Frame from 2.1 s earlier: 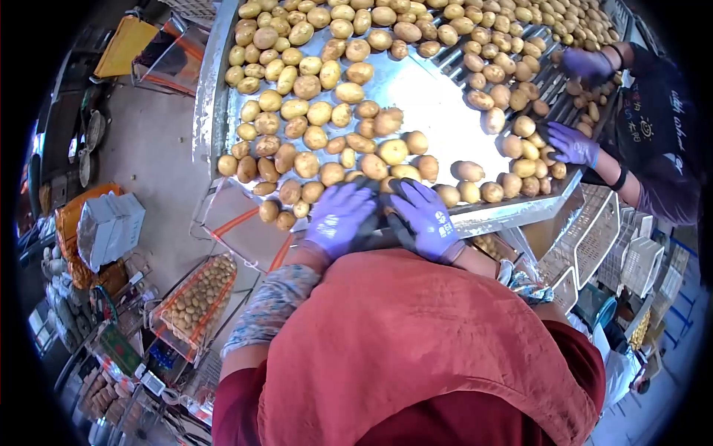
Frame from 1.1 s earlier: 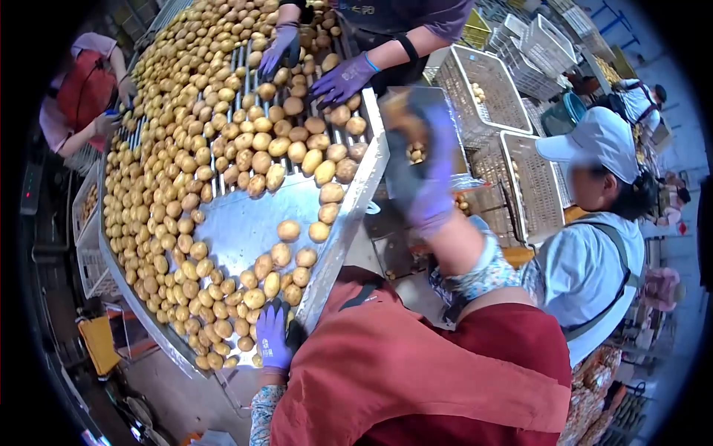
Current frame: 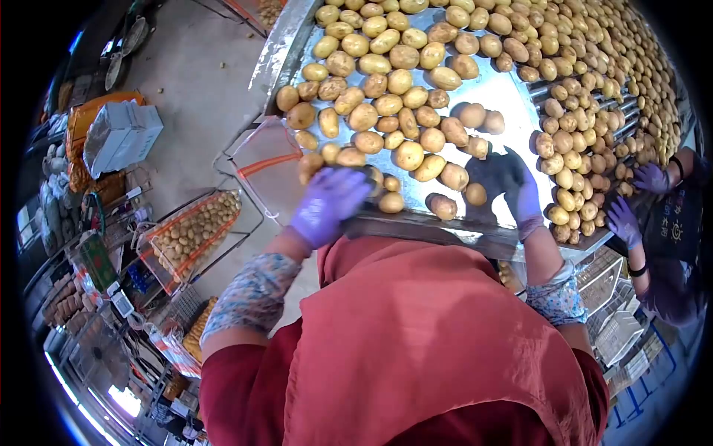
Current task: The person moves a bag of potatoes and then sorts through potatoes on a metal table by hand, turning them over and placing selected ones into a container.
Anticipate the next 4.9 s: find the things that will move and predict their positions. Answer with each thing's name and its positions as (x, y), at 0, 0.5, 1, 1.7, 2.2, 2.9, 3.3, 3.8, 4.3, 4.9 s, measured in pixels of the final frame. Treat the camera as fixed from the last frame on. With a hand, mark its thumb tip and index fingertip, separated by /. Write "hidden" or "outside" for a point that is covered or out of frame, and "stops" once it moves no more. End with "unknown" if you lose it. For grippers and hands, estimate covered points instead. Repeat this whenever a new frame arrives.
round tan potato: hidden hidden hidden hidden hidden hidden (457, 159) (517, 262) hidden hidden
left hand: (350, 210)/(369, 185) (361, 194)/(359, 162) (408, 174)/(415, 152) (385, 204)/(397, 187) (406, 185)/(417, 163) (383, 194)/(405, 180) (399, 74)/(413, 61) (487, 225)/(520, 195) (356, 212)/(366, 187) (379, 176)/(386, 145)
right hand: (503, 171)/(504, 148) (500, 164)/(506, 137) (437, 161)/(431, 131) (556, 245)/(573, 231) (563, 190)/(581, 174) (480, 116)/(482, 91) (470, 155)/(446, 140) (542, 229)/(519, 203) (542, 230)/(557, 214) (423, 189)/(418, 160)

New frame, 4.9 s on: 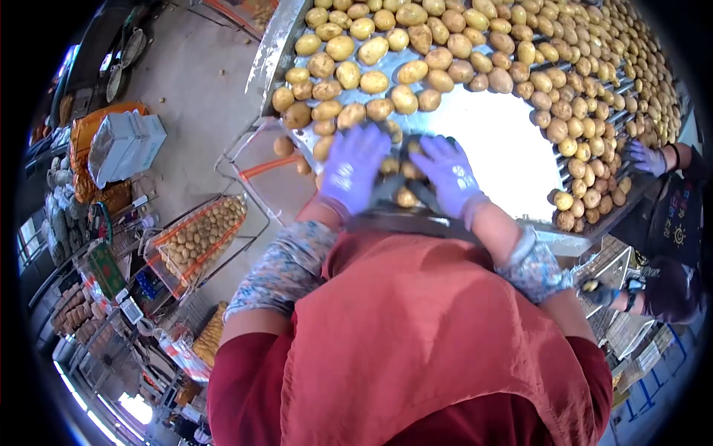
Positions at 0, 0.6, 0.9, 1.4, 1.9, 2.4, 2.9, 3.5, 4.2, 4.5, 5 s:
large yellow potato: hidden hidden hidden hidden hidden hidden hidden hidden hidden (502, 137) (613, 295)
left hand: (376, 170)/(381, 139) (383, 161)/(395, 137) (372, 131)/(382, 104) (423, 160)/(437, 138) outside (419, 182)/(436, 163) (425, 212)/(443, 188) (410, 201)/(426, 178) (382, 195)/(401, 171) (373, 193)/(382, 166) (367, 221)/(383, 204)
right hand: (420, 181)/(414, 152) (435, 79)/(434, 52) (428, 84)/(426, 57) (369, 23)/(362, 5) (411, 106)/(396, 83) (418, 61)/(407, 35) (454, 225)/(465, 200) (458, 185)/(458, 170) (410, 117)/(407, 105) (512, 127)/(480, 116) (609, 282)/(622, 293)

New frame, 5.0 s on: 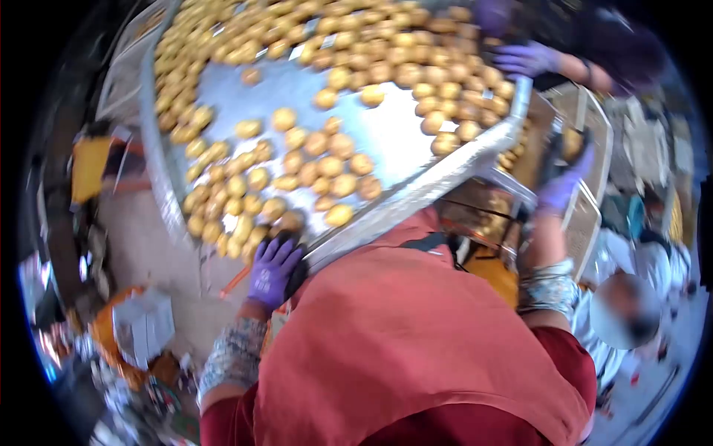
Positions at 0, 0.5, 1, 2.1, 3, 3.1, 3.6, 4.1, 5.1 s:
left hand: (299, 271)/(300, 250) (305, 269)/(310, 245) (291, 215)/(279, 190) (198, 112)/(181, 106) (336, 231)/(337, 202) (318, 258)/(317, 232) (306, 240)/(310, 214) (246, 256)/(232, 241) (279, 245)/(271, 222)
right hand: (553, 135)/(580, 131) (346, 220)/(343, 196) (285, 193)/(264, 173) (271, 136)/(254, 124) (355, 230)/(344, 207) (368, 208)/(359, 187) (336, 139)/(332, 118) (262, 227)/(252, 220) (411, 90)/(395, 73)

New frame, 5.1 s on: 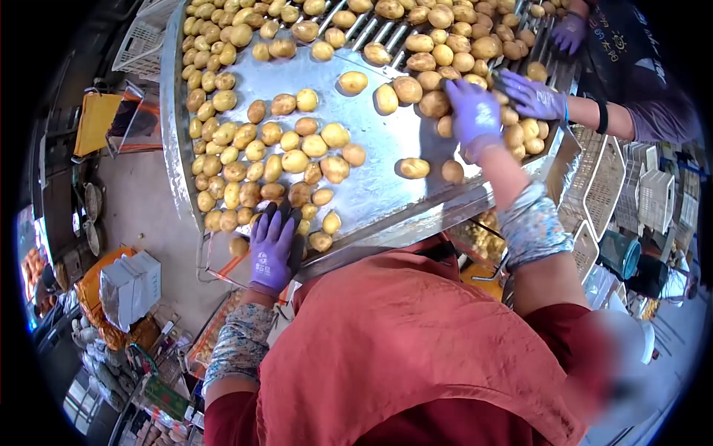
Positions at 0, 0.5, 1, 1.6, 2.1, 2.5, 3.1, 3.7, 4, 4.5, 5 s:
large tan potato: hidden hidden (476, 124) (387, 213) hidden hidden hidden hidden hidden hidden hidden
round tan potato: hidden hidden hidden hidden (451, 208) (581, 193) hidden hidden hidden hidden hidden
left hand: (297, 241)/(292, 217) (334, 242)/(332, 223) (298, 219)/(296, 191) (371, 215)/(373, 195) (363, 242)/(364, 210) (331, 248)/(336, 225) (310, 267)/(308, 242) (340, 232)/(329, 200) (336, 246)/(325, 215) (316, 244)/(311, 219) (316, 248)/(302, 223)
right hand: (459, 107)/(447, 86) (360, 187)/(341, 164) (479, 132)/(471, 112) (420, 230)/(434, 187) (485, 190)/(439, 180) (565, 203)/(594, 194) (449, 147)/(468, 118) (351, 173)/(333, 155) (325, 162)/(316, 144) (589, 196)/(606, 203) (386, 230)/(376, 209)

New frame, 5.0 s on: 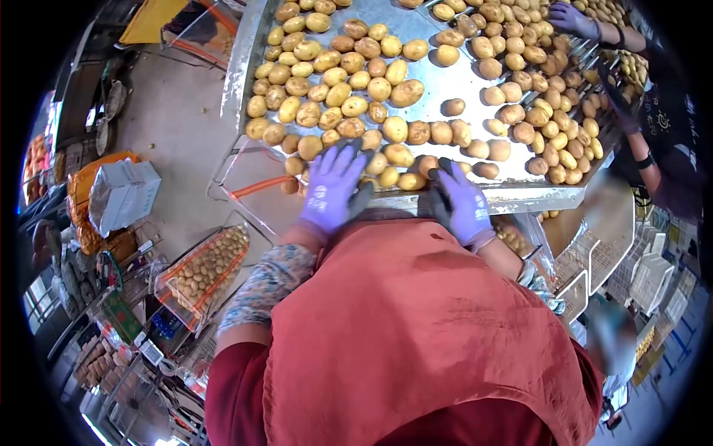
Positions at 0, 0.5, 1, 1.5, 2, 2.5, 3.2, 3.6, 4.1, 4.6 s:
yellow potato: hidden hidden hidden hidden hidden hidden (298, 45) (331, 41) hidden hidden
left hand: (366, 187)/(363, 156) (374, 143)/(379, 115) (301, 110)/(286, 89) (324, 164)/(329, 142) (328, 179)/(340, 158) (328, 186)/(337, 159) (319, 107)/(308, 81) (333, 47)/(338, 46) (393, 171)/(408, 150) (375, 190)/(388, 166)
right hand: (438, 195)/(437, 171) (399, 187)/(382, 166) (414, 177)/(409, 146) (593, 217)/(613, 226) (436, 171)/(442, 142) (528, 166)/(548, 146) (424, 140)/(422, 116) (410, 130)/(412, 97) (545, 158)/(549, 147) (527, 101)/(545, 93)

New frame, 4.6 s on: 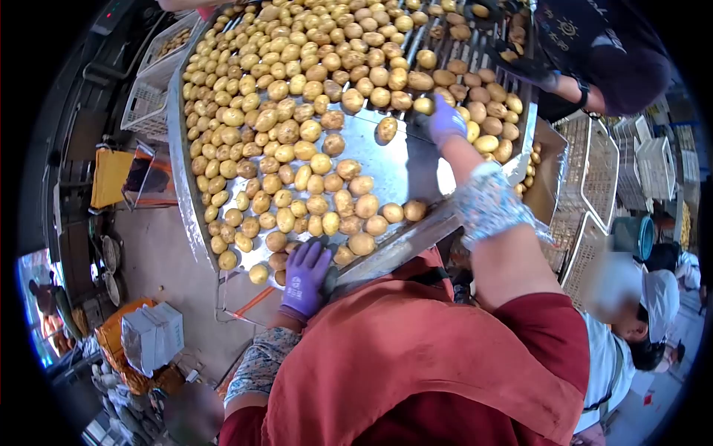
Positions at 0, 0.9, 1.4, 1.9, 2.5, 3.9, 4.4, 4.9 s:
left hand: (327, 274)/(327, 250) (305, 278)/(306, 259) (332, 286)/(336, 268) (296, 276)/(294, 253) (291, 283)/(288, 259) (312, 266)/(317, 242) (322, 276)/(321, 253) (312, 279)/(316, 262)
right hand: (418, 116)/(432, 95) (465, 138)/(470, 120) (485, 141)/(489, 114) (353, 200)/(336, 176) (360, 120)/(343, 101) (571, 201)/(589, 194) (360, 239)/(343, 217) (264, 182)/(256, 170)

